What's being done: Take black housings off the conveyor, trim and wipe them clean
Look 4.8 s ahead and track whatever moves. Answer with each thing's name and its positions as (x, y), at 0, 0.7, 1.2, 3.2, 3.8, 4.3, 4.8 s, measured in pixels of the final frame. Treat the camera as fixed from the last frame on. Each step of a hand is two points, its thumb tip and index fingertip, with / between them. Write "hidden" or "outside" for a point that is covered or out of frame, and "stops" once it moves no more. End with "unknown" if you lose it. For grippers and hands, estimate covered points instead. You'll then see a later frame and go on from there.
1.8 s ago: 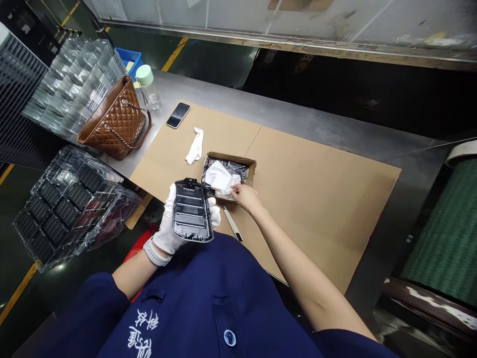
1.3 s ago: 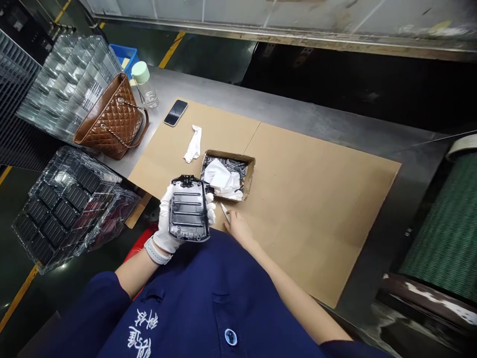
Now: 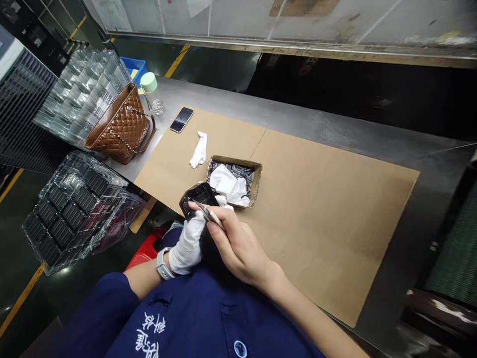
black plastic housing: (200, 211) (209, 229) (208, 227) (214, 224) (196, 205) (202, 208) (196, 191)
slim utility knife: hidden (230, 224) (226, 219) (242, 206) (252, 220) (259, 232) (259, 232)
left hand: (205, 210)/(219, 209) (203, 215)/(220, 205) (196, 212)/(215, 212) (206, 202)/(227, 198) (182, 187)/(205, 184) unknown
right hand: (211, 222)/(197, 209) (217, 225)/(211, 197) (215, 224)/(209, 196) (247, 203)/(230, 184) (224, 226)/(223, 196) (208, 224)/(217, 183) (220, 211)/(207, 201)

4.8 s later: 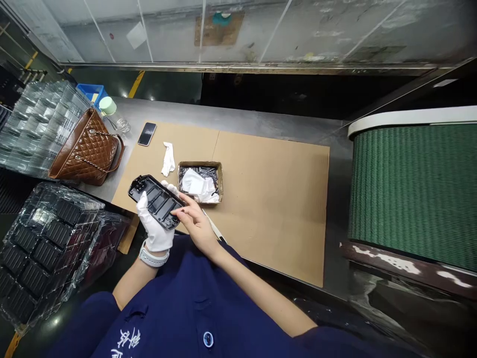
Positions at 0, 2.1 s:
black plastic housing: (157, 202) (184, 228)
white wiping cloth: (198, 184) (200, 201)
left hand: (145, 193)/(160, 184) (194, 228)/(190, 232)
right hand: (179, 216)/(170, 209) (180, 220)/(178, 223)

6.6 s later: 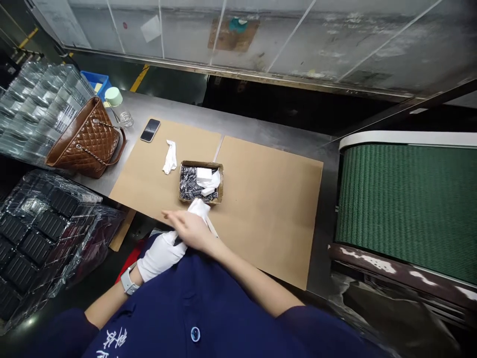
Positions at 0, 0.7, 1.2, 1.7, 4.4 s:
black plastic housing: hidden (190, 225) (170, 223) (180, 238) hidden
white wiping cloth: (199, 210) (197, 206) (187, 190) (192, 185) (192, 185)
white sponge block: (203, 175) (203, 175) (203, 175) (201, 172) (183, 234)
right hand: (168, 216)/(160, 216) (200, 198)/(180, 199) (183, 171)/(174, 182) (194, 170)/(199, 167) (183, 244)/(169, 228)

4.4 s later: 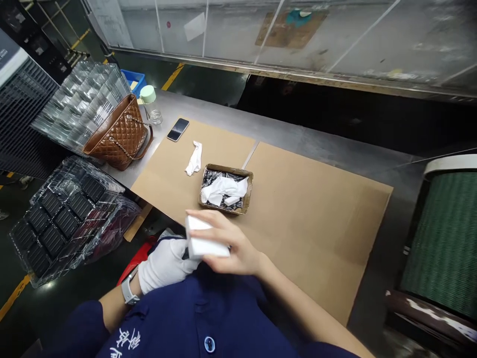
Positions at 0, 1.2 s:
white sponge block: (206, 239) (198, 214)
right hand: (204, 250)/(192, 230) (190, 225)/(188, 218)

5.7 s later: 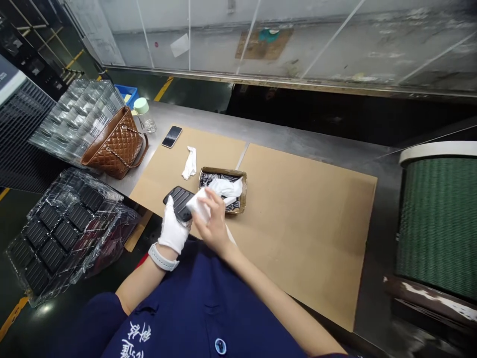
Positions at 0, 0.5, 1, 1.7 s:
black plastic housing: (181, 203) (182, 198) (192, 213) (177, 206)
white sponge block: (198, 204) (193, 202) (208, 192) (208, 190)
left hand: (171, 197)/(183, 195) (182, 194)/(195, 194) (189, 207)/(194, 202) (178, 215)/(177, 214)
right hand: (195, 214)/(196, 199) (192, 208)/(187, 191) (211, 189)/(210, 181) (217, 205)/(222, 202)

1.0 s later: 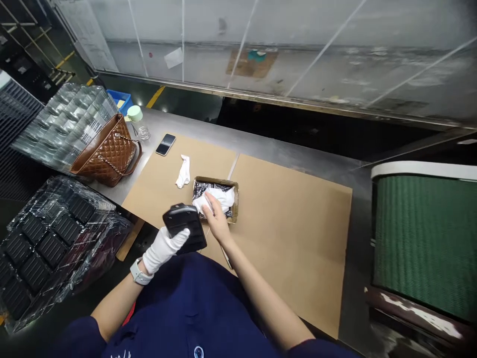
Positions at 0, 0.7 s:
black plastic housing: (186, 228) (170, 218)
left hand: (183, 221)/(188, 215) (171, 227)/(170, 225)
right hand: (205, 202)/(203, 192) (210, 215)/(214, 211)

